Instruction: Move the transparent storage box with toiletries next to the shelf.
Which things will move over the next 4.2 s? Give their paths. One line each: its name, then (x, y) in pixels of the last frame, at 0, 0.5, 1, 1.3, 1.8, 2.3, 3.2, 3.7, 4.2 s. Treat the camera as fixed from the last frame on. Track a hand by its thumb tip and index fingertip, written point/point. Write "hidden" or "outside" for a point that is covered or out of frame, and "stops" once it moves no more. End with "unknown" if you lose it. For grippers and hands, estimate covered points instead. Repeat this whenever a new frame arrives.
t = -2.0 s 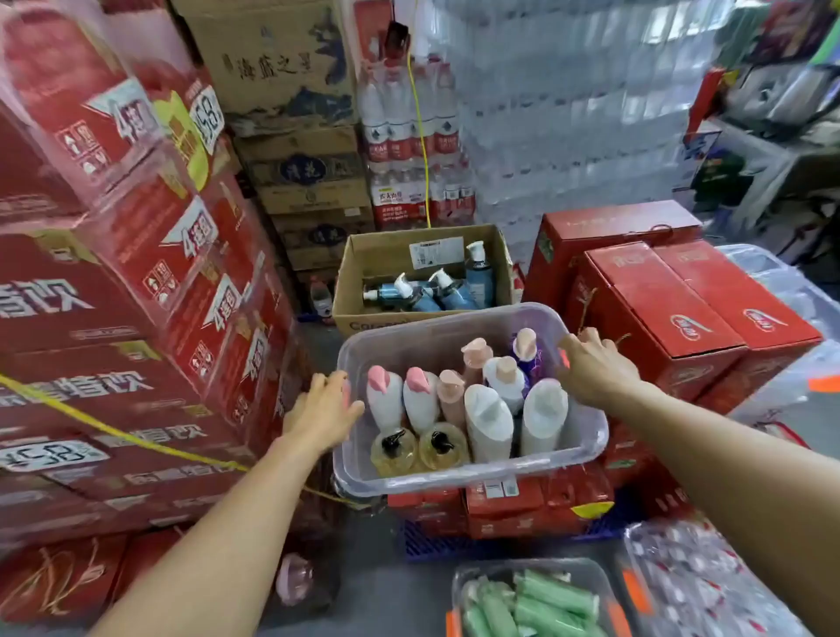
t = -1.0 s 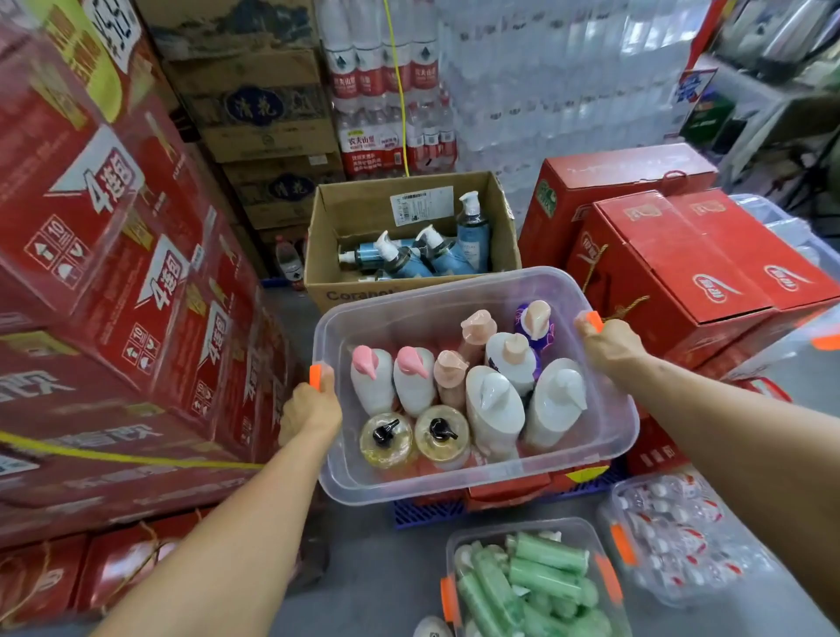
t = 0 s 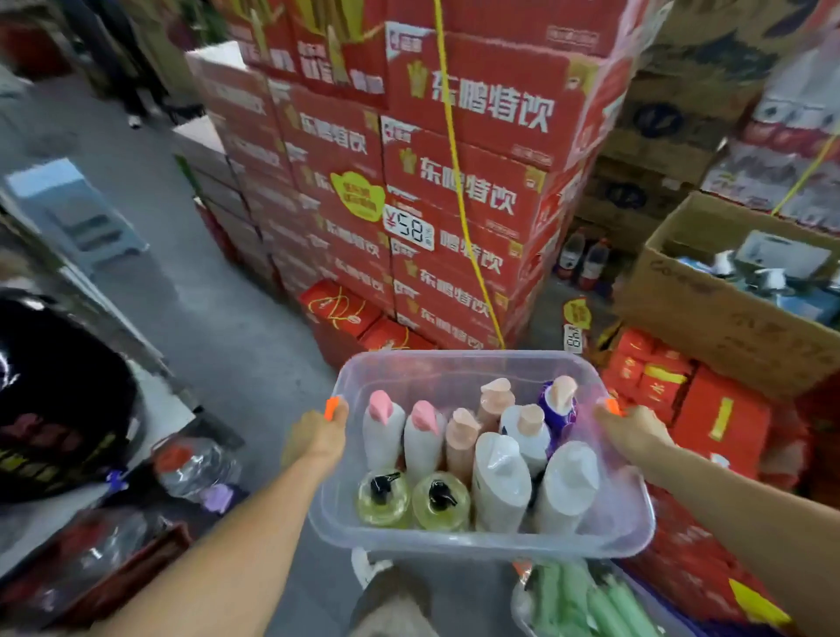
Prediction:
transparent storage box with pump bottles: (479, 454) (297, 356) (227, 248) (189, 207) (112, 159) (60, 108) (29, 81) (5, 85) (9, 131)
left hand: (335, 398)/(324, 434) (152, 345)/(151, 380) (106, 257)/(110, 287) (80, 218)/(84, 247) (16, 162)/(22, 186) outside outside outside outside/(5, 156)
right hand: (599, 403)/(607, 433) (374, 294)/(392, 313) (270, 197)/(291, 210) (225, 158)/(248, 169) (146, 122)/(164, 131) (92, 78)/(106, 85) (46, 56)/(59, 62) (4, 65)/(16, 67) outside/(7, 116)

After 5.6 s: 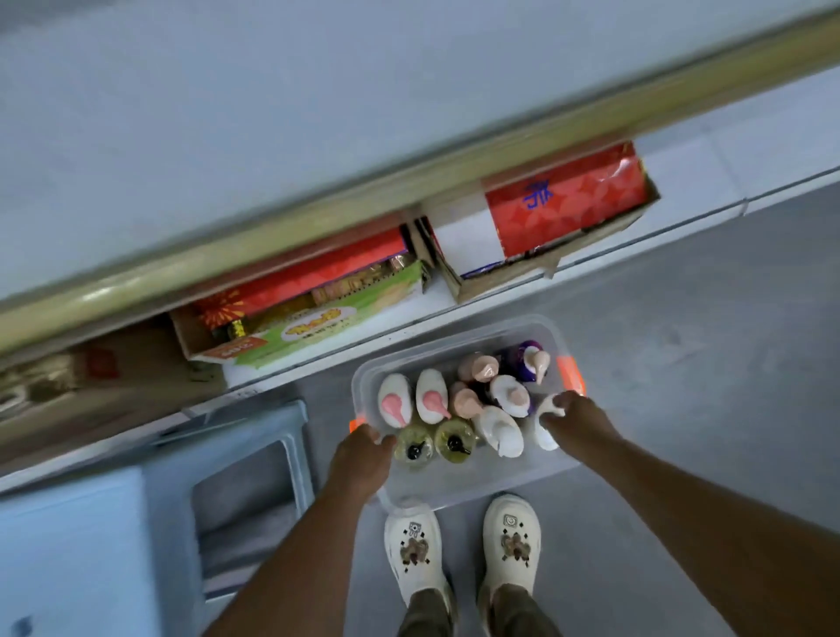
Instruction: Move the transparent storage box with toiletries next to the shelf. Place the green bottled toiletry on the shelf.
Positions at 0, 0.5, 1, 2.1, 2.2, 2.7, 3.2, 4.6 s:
left hand: (391, 434)/(382, 444) outside/(212, 577) unknown
right hand: (550, 415)/(548, 409) outside/(520, 530) unknown

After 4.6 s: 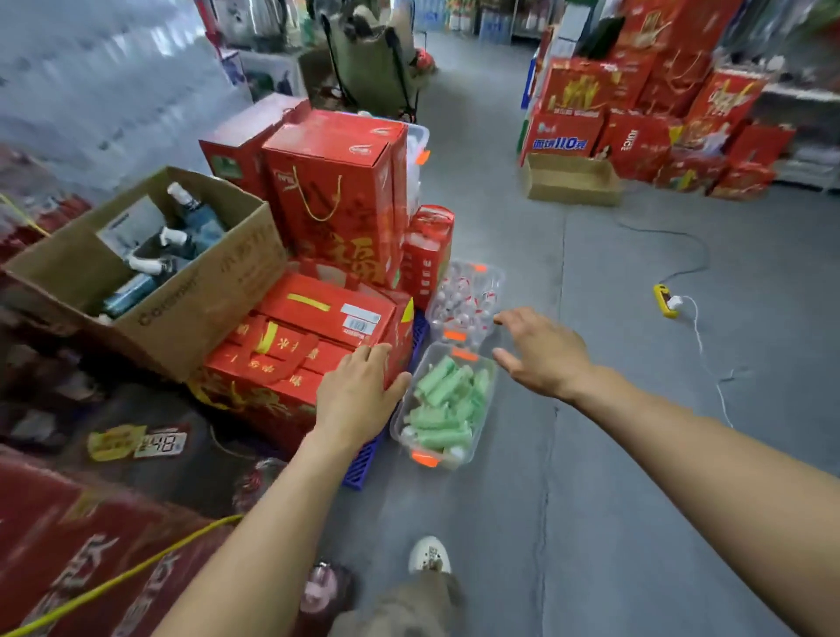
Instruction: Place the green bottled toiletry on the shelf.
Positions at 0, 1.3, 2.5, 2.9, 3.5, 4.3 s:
transparent storage box with green bottles: (445, 405) (445, 405) (464, 391) (486, 362) (489, 373) outside
left hand: (407, 369)/(387, 343) (431, 433)/(424, 444) (415, 433)/(434, 447) (427, 413)/(449, 431) (456, 480)/(479, 500) outside
right hand: (490, 344)/(495, 313) (471, 341)/(469, 337) (466, 331)/(476, 336) (489, 293)/(500, 302) (455, 287)/(476, 291) outside

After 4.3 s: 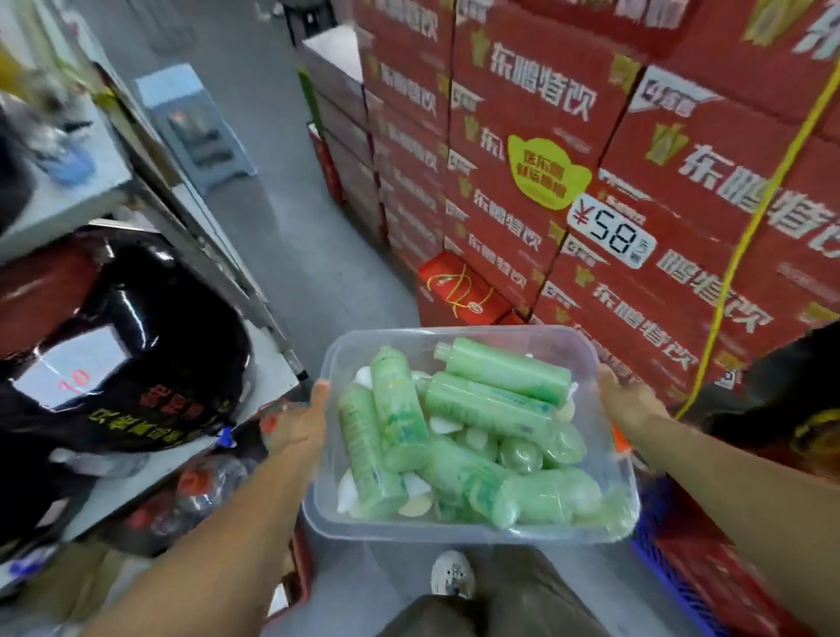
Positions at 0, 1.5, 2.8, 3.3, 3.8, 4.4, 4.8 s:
transparent storage box with green bottles: (470, 436) (251, 118) (155, 45) (141, 50) (144, 64) stops
green toiletry bottle: (505, 370) (505, 370) (505, 370) (505, 370) (505, 370) (505, 370) (99, 35)
green toiletry bottle: (399, 410) (399, 410) (399, 410) (399, 410) (399, 410) (399, 410) (118, 42)
left hand: (320, 370)/(313, 415) (148, 109)/(168, 142) (88, 49)/(114, 74) (115, 50)/(136, 64) (117, 57)/(142, 72) (115, 29)/(112, 44) (107, 32)/(116, 53)
right hand: (602, 364)/(609, 400) (270, 40)/(297, 63) outside (95, 10)/(110, 14) (99, 24)/(116, 31) (103, 10)/(94, 13) (108, 31)/(99, 42)

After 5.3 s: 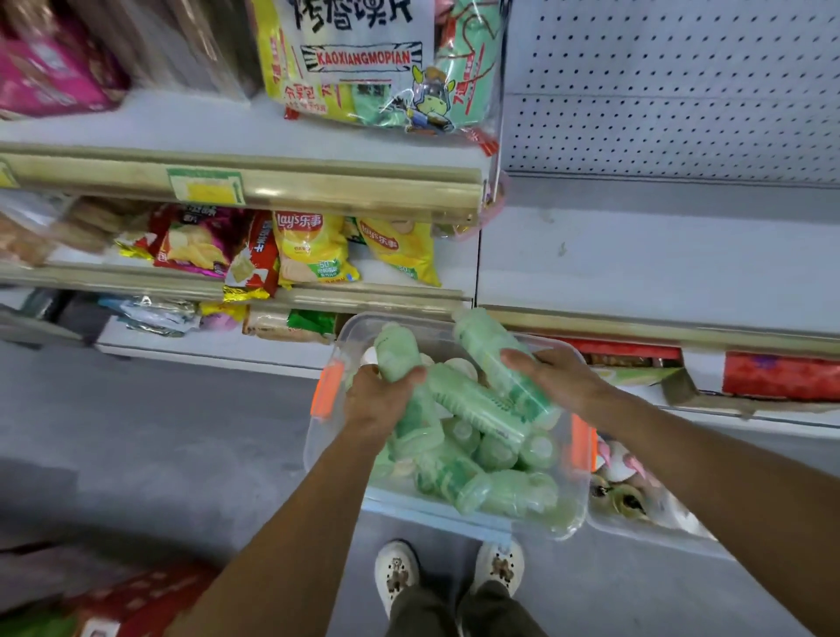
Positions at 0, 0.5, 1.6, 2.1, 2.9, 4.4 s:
green toiletry bottle: (505, 366) (473, 357) outside outside hidden outside
green toiletry bottle: (408, 389) (291, 391) hidden hidden hidden outside
left hand: (432, 362)/(397, 374) (374, 354)/(338, 311) unknown
right hand: (496, 350)/(516, 372) (453, 394)/(458, 351) outside outside unknown

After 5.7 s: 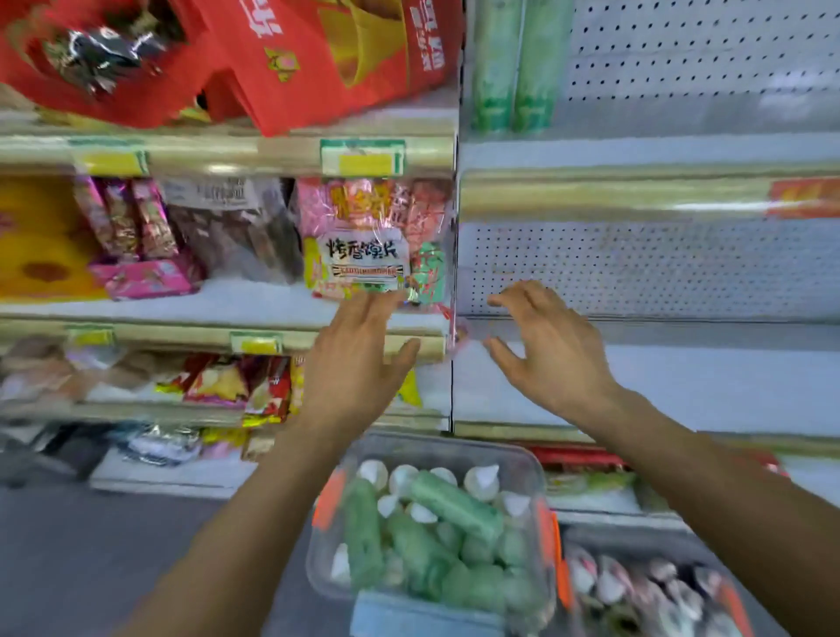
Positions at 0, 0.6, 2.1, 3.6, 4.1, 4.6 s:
green toiletry bottle: (454, 506) (444, 501) (458, 435) (683, 22) (638, 25) (624, 24)
green toiletry bottle: (364, 529) (367, 529) (342, 426) (637, 22) (640, 17) (637, 14)
left hand: (417, 340)/(401, 293) (383, 502)/(352, 481) (384, 390)/(386, 380) (585, 73)/(551, 84) (593, 66)/(557, 75) (590, 64)/(562, 71)
right hand: (489, 335)/(492, 300) (464, 509)/(467, 479) (444, 405)/(427, 413) (595, 109)/(633, 82) (583, 104)/(601, 78) (576, 102)/(589, 79)

